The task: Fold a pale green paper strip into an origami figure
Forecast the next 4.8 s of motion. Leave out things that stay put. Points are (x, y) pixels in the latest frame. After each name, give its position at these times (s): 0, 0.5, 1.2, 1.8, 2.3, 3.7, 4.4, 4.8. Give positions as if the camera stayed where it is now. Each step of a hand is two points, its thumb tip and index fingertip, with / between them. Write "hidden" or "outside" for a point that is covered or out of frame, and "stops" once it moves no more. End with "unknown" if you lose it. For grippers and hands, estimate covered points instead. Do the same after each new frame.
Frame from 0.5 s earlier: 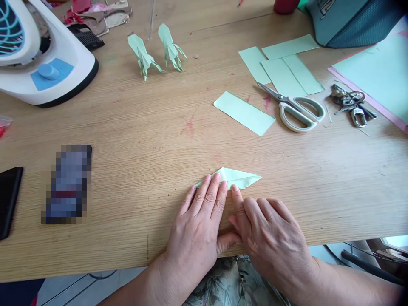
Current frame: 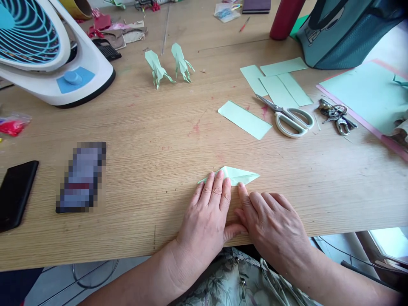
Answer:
folded pale green diamond-shaped paper: (229, 176) (230, 178) (230, 181) (222, 169) (220, 152) (220, 166) (220, 164) (219, 170)
left hand: (248, 224)/(228, 179) (244, 225)/(231, 181) (226, 232)/(233, 186) (223, 171)/(213, 125) (222, 149)/(211, 151) (202, 135)/(195, 156) (207, 141)/(199, 161) (202, 138)/(193, 161)
right hand: (239, 208)/(239, 190) (256, 189)/(248, 174) (237, 191)/(231, 181) (219, 174)/(220, 164) (210, 158)/(226, 158) (208, 169)/(224, 170) (208, 167)/(224, 171) (206, 171)/(222, 174)

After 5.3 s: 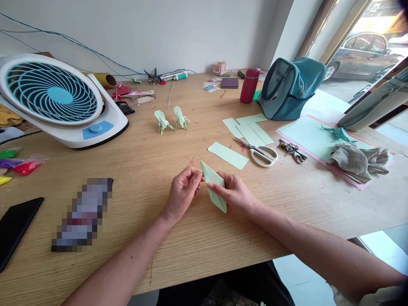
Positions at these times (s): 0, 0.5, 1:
left hand: (203, 172)/(202, 181) (211, 179)/(207, 183) (208, 179)/(202, 186)

